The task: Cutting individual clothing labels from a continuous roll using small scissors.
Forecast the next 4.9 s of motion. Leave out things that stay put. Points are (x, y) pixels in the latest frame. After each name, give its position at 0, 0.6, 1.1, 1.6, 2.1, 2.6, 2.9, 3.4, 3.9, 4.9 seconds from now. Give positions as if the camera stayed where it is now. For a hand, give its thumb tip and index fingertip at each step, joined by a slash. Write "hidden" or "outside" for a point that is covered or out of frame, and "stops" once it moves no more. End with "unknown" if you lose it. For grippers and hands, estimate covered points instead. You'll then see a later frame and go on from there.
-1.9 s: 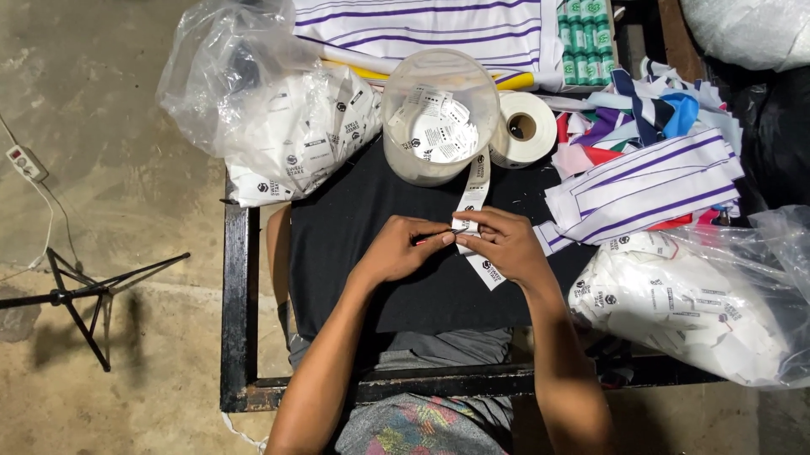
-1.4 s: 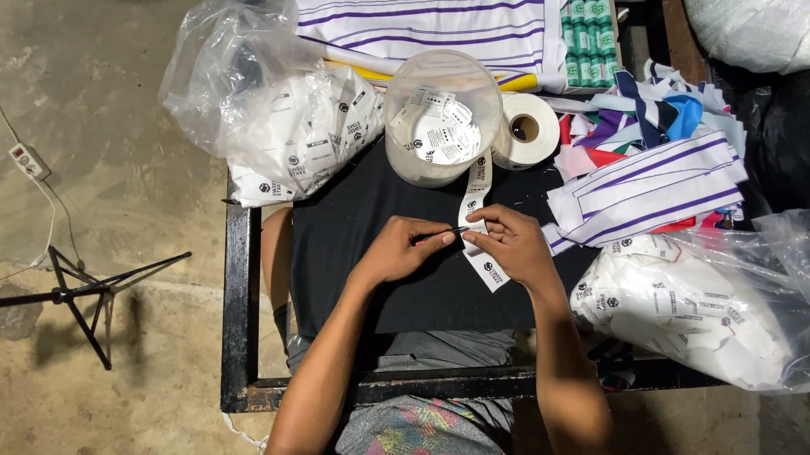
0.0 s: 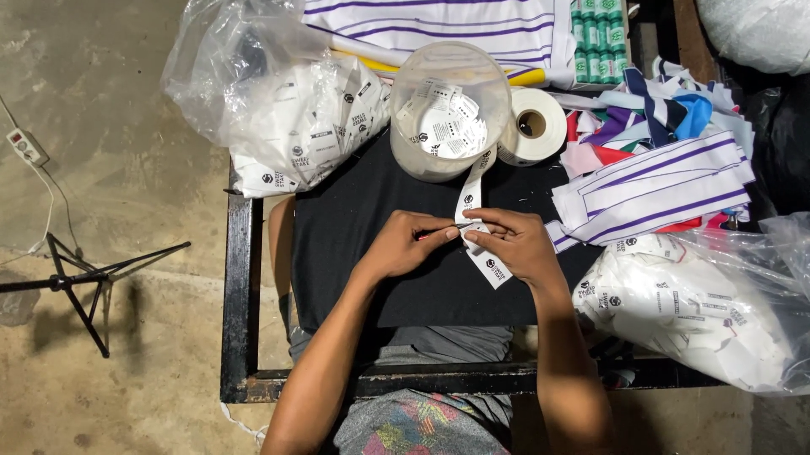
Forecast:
small red and green thread snips: (445, 229) (446, 226) (442, 232) (444, 233) (441, 231) (437, 228) (428, 224) (419, 215) (425, 212) (479, 219)
white printed clothing label: hidden hidden hidden hidden hidden (483, 259) (471, 258) (460, 253) (451, 252) (416, 239)
left hand: (454, 233)/(467, 222) (457, 230)/(468, 220) (456, 238)/(462, 230) (457, 242)/(461, 232) (456, 238)/(461, 226) (450, 230)/(460, 225) (450, 236)/(450, 233) (440, 218)/(436, 228) (445, 217)/(438, 225) (421, 222)/(420, 213)
right hand: (468, 238)/(465, 214) (464, 237)/(462, 210) (463, 245)/(459, 218) (460, 248)/(456, 219) (462, 242)/(458, 213) (463, 244)/(462, 204) (456, 236)/(466, 188) (457, 235)/(465, 193) (452, 232)/(458, 198) (486, 205)/(479, 207)

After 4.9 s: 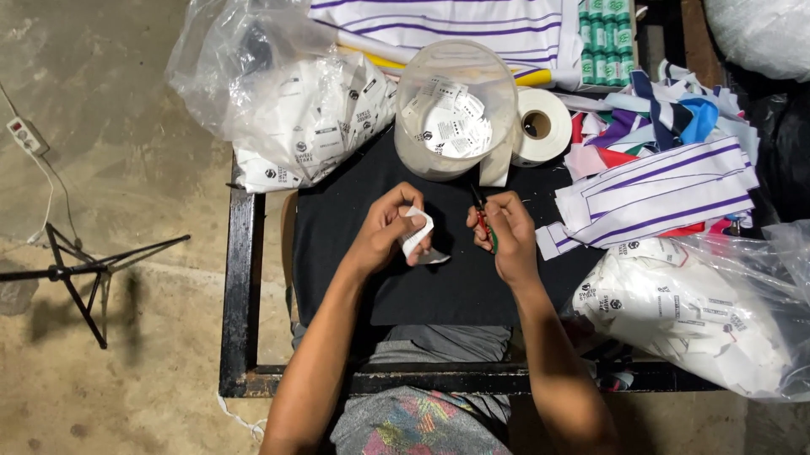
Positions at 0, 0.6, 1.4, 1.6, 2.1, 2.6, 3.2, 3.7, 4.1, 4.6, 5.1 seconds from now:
small red and green thread snips: (482, 217) (457, 216) (452, 215) (451, 213) (453, 214) (451, 213) (453, 213) (455, 213) (479, 216) (478, 223) (491, 218)
white printed clothing label: (419, 236) (426, 217) (428, 215) (428, 214) (429, 215) (430, 216) (431, 219) (434, 221) (433, 224) (433, 235) (429, 219)
left hand: (424, 219)/(423, 210) (442, 213)/(446, 212) (444, 212)/(450, 211) (444, 212)/(450, 212) (445, 213)/(448, 215) (446, 216)/(450, 217) (449, 218)/(451, 219) (451, 218)/(453, 221) (449, 226)/(450, 228) (445, 240)/(447, 244) (439, 214)/(446, 219)
right hand: (490, 204)/(482, 206) (461, 221)/(451, 204) (452, 220)/(445, 203) (453, 220)/(446, 203) (455, 219)/(446, 204) (455, 220)/(446, 203) (454, 220)/(445, 204) (457, 219)/(448, 204) (465, 216)/(458, 196) (450, 225)/(451, 223) (465, 216)/(462, 219)

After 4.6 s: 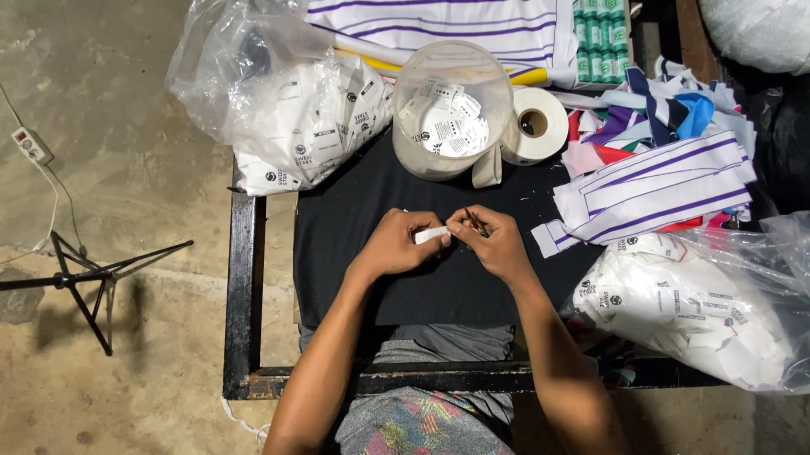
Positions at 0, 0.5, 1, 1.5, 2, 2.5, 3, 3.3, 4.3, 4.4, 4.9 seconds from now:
small red and green thread snips: (476, 222) (489, 217) (487, 225) hidden hidden hidden hidden hidden (509, 206) (510, 209) (490, 234)
roll of white printed labels: (533, 124) (533, 124) (533, 124) (533, 124) (533, 124) (533, 124) (533, 124) (533, 124) (531, 122) (531, 124) (520, 138)
white printed clothing label: (432, 235) (427, 219) (444, 224) (435, 218) (435, 224) (437, 225) hidden hidden hidden hidden hidden
left hand: (444, 240)/(446, 243) (437, 214)/(444, 219) (453, 222)/(459, 216) (441, 209)/(446, 209) (444, 215)/(450, 216) (442, 214)/(448, 214) (437, 109)/(440, 101) (478, 77)/(493, 68) (404, 124)/(408, 123) (402, 169)/(405, 168) (446, 210)/(450, 197)
right hand: (448, 225)/(450, 222) (463, 215)/(460, 218) (458, 218)/(456, 221) (459, 213)/(448, 201) (453, 215)/(446, 206) (475, 206)/(461, 197) (464, 208)/(456, 199) (465, 211)/(455, 199) (489, 210)/(480, 206) (488, 204)/(477, 207) (463, 236)/(452, 233)

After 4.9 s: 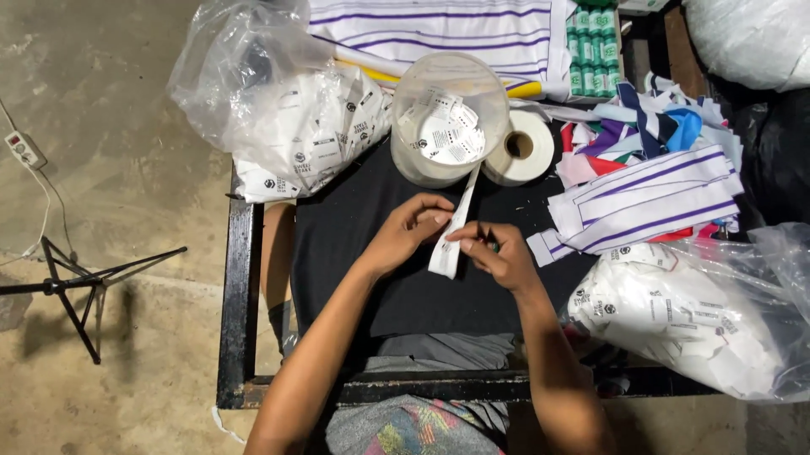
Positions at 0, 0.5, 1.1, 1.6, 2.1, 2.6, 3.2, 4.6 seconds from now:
small red and green thread snips: (489, 240) hidden hidden hidden hidden hidden hidden (459, 230)
left hand: (445, 216)/(449, 204) (452, 235)/(457, 221) (446, 243)/(455, 218) (446, 246)/(456, 218) (448, 248)/(459, 220) (449, 249)/(461, 222) (449, 249)/(460, 221) (460, 218)/(475, 212)
right hand: (462, 243)/(451, 239) (468, 263)/(446, 260) (483, 230)/(464, 223) (473, 248)/(457, 237) (470, 241)/(454, 235) (468, 241)/(454, 238) (464, 238)/(450, 237) (476, 221)/(479, 220)

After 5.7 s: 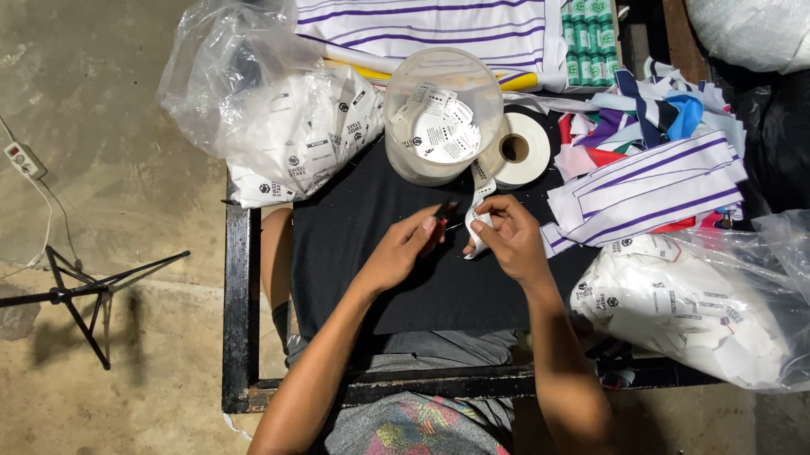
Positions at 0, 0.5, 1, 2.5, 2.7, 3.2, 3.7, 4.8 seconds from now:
small red and green thread snips: (444, 215) (449, 226) (452, 229) (454, 227) (454, 227) (456, 227) (456, 227) (449, 224)
left hand: (432, 219)/(452, 207) (443, 232)/(459, 219) (448, 234)/(461, 228) (447, 235)/(459, 222) (447, 235)/(459, 222) (449, 235)/(460, 223) (448, 235)/(459, 223) (443, 227)/(457, 223)
right hand: (471, 226)/(476, 216) (481, 225)/(481, 204) (475, 227)/(472, 212) (472, 228)/(469, 211) (471, 230)/(469, 211) (466, 231)/(465, 212) (465, 233)/(465, 207) (465, 233)/(470, 198)

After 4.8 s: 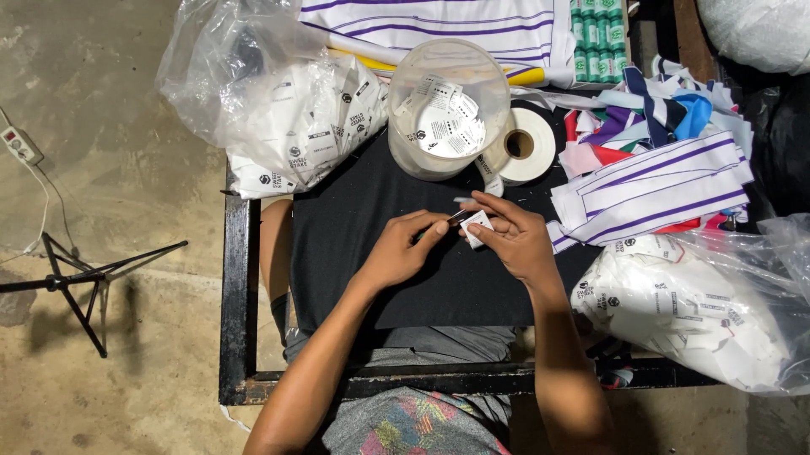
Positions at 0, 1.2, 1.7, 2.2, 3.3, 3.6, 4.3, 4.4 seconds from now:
small red and green thread snips: (452, 220) (430, 217) (429, 218) (421, 220) (492, 212) (464, 233) (465, 222) (457, 226)
white printed clothing label: (477, 229) (453, 227) (454, 227) (449, 230) (443, 240) (425, 255) (425, 220) (420, 220)
left hand: (446, 223)/(460, 219) (445, 232)/(438, 232) (447, 230)/(440, 231) (444, 227)/(437, 232) (428, 233)/(432, 231) (410, 246)/(415, 242) (434, 214)/(429, 211) (430, 203)/(431, 207)
right hand: (468, 229)/(474, 193) (615, 394)/(621, 376) unknown

